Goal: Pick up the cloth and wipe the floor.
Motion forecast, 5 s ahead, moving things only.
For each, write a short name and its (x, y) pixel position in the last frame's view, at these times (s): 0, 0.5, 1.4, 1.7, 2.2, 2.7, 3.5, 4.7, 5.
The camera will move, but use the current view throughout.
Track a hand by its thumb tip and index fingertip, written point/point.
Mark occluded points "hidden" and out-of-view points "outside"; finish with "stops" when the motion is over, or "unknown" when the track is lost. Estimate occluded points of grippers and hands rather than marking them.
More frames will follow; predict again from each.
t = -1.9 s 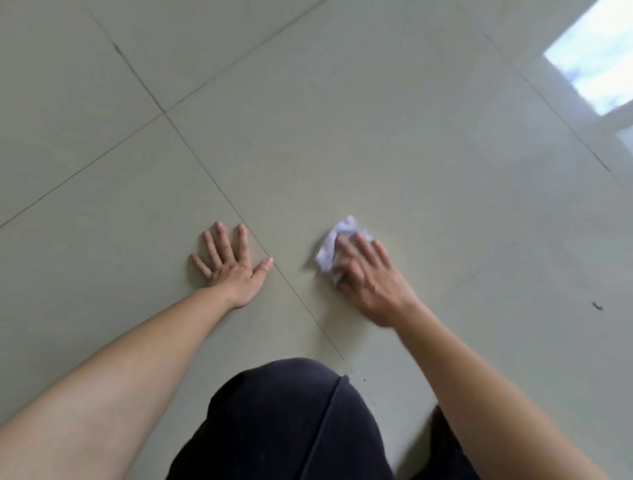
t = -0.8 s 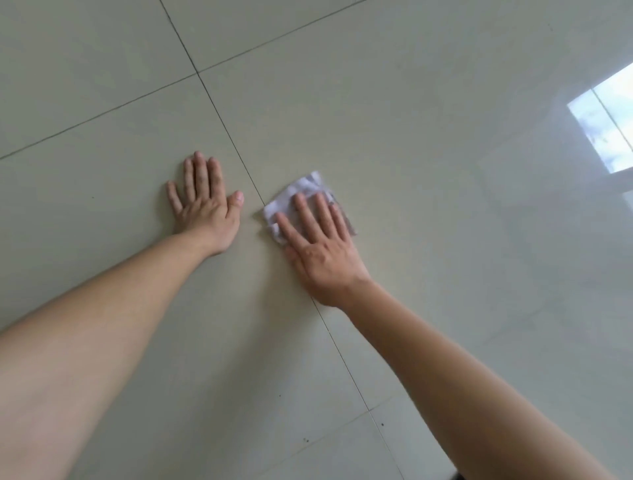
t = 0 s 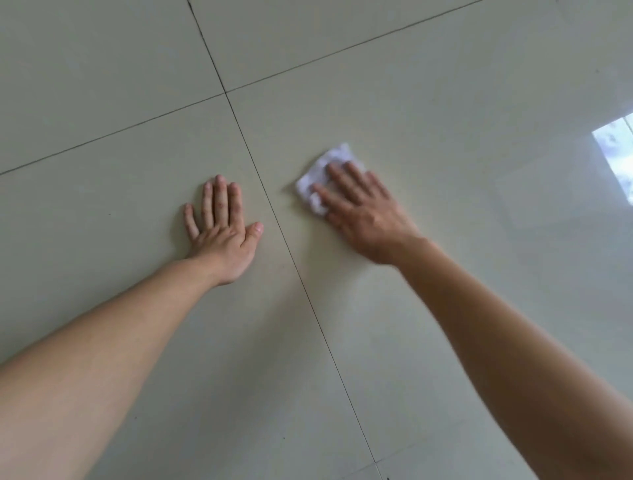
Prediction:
small white cloth: (331, 179) (273, 160) (495, 179) (438, 253) (573, 302) outside outside (487, 145) (608, 93)
left hand: (256, 222)/(230, 182) (256, 221)/(229, 183) (260, 219)/(234, 183) (276, 208)/(236, 182) (315, 210)/(325, 157) (465, 230)/(429, 169) (447, 218)/(431, 168) (381, 163)/(363, 124) (392, 156)/(365, 120)
right hand: (332, 212)/(320, 186) (283, 194)/(269, 175) (468, 195)/(478, 167) (409, 286)/(420, 251) (528, 311)/(547, 287) (618, 315)/outside outside (481, 174)/(467, 152) (574, 91)/(596, 77)

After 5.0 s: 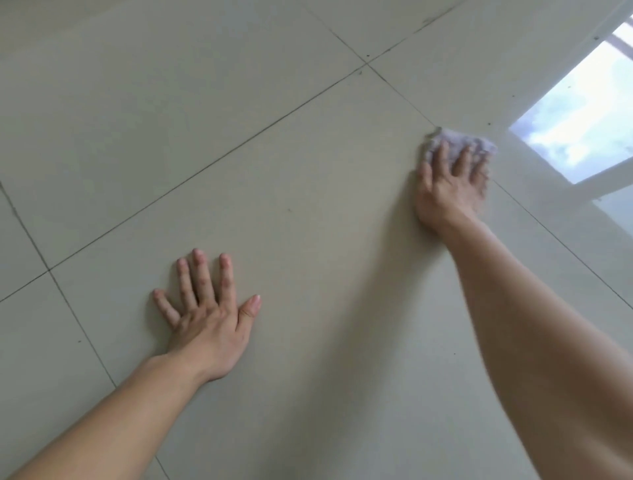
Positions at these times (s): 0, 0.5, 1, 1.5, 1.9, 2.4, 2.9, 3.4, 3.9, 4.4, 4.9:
small white cloth: (459, 154) (405, 139) (252, 179) (232, 139) (441, 162) (396, 353) (339, 449) hidden hidden hidden hidden
left hand: (253, 289)/(216, 254) (251, 291)/(216, 251) (251, 290)/(215, 255) (247, 290)/(216, 253) (256, 292)/(222, 253) (251, 299)/(226, 261) outside/(221, 450) unknown
right hand: (427, 161)/(444, 139) (386, 167)/(385, 134) (270, 199)/(254, 177) (253, 175)/(231, 156) (422, 190)/(426, 162) (365, 400)/(376, 342) outside/(316, 445) unknown

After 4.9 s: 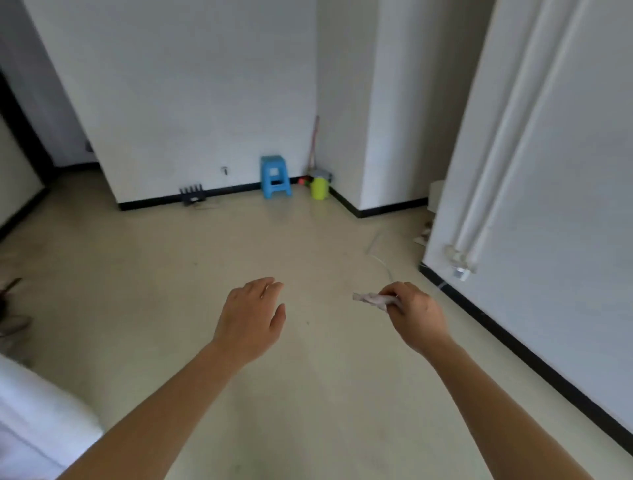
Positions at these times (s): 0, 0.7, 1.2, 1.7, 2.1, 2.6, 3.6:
small white cloth: (377, 300) (288, 170) (259, 140) (273, 128) (259, 121) (268, 117) (276, 122)
left hand: (278, 309)/(275, 296) (244, 162)/(240, 154) (225, 138)/(222, 133) (245, 126)/(243, 122) (240, 120)/(237, 117) (250, 113)/(249, 110) (263, 122)/(263, 121)
right hand: (390, 304)/(383, 302) (298, 171)/(292, 168) (265, 139)/(262, 138) (277, 128)/(275, 127) (262, 121)/(261, 121) (271, 116)/(270, 116) (277, 121)/(277, 121)

